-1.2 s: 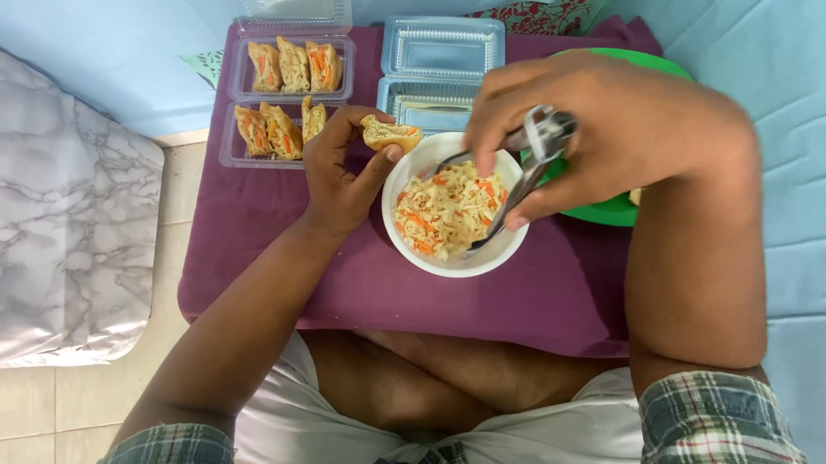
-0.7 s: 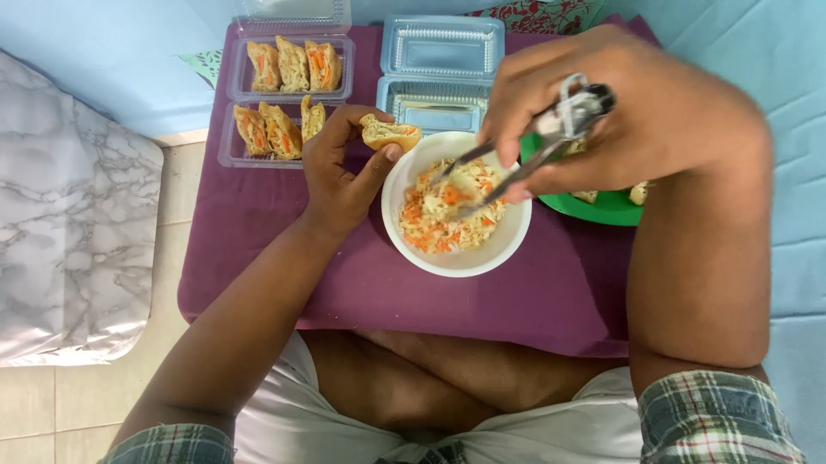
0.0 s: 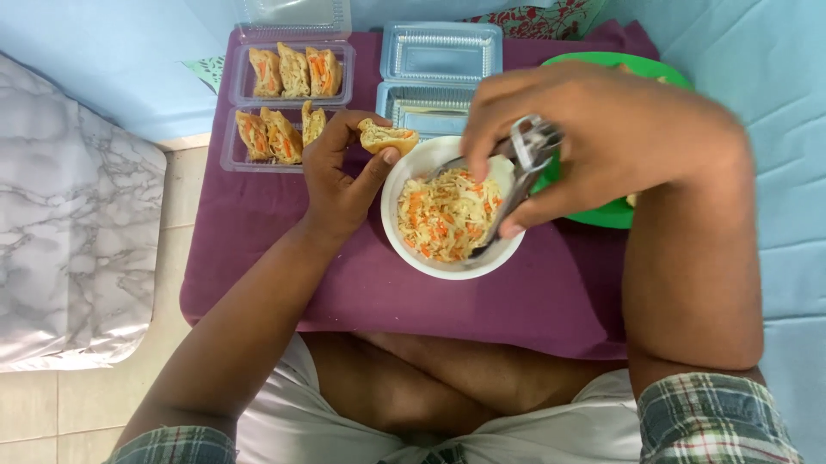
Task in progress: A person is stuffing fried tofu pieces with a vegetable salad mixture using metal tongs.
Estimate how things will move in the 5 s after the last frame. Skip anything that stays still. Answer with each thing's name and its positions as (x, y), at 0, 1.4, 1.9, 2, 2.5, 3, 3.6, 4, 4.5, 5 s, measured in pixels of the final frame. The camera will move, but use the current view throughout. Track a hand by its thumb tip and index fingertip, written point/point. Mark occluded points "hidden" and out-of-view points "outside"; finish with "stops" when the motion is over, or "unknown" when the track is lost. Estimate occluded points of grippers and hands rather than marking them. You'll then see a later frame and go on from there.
metal tongs: (511, 180) (506, 170) (539, 168) (530, 161) (538, 167) (538, 169) (526, 173) (532, 142) (494, 176) (518, 167)
right hand: (525, 226)/(481, 173) (526, 207)/(490, 165) (564, 211)/(515, 161) (549, 200)/(510, 162) (561, 207)/(516, 158) (552, 218)/(515, 168) (545, 213)/(508, 173) (550, 175)/(515, 156) (517, 209)/(477, 165) (535, 214)/(492, 153)

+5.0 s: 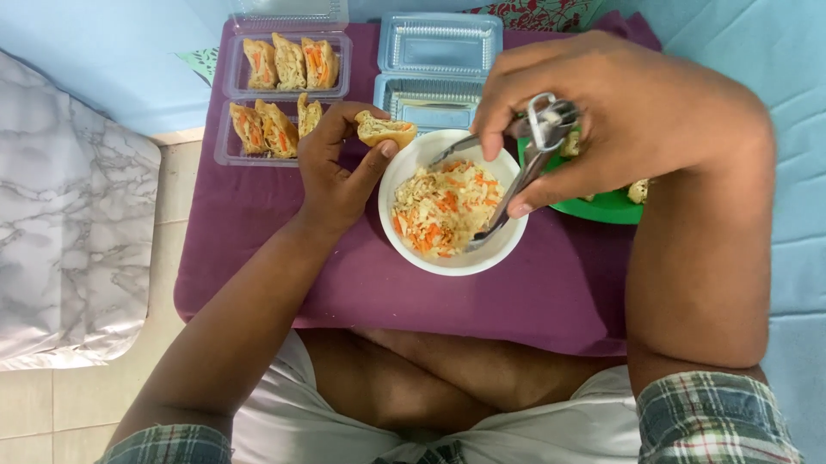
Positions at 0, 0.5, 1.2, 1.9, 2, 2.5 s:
metal tongs: (519, 165) (499, 153) (494, 154) (497, 157) (520, 145) (488, 159)
right hand: (536, 212)/(492, 151) (520, 194)/(491, 162) (508, 195)/(484, 166) (508, 200)/(487, 173) (526, 189)/(515, 158) (506, 197)/(482, 171)

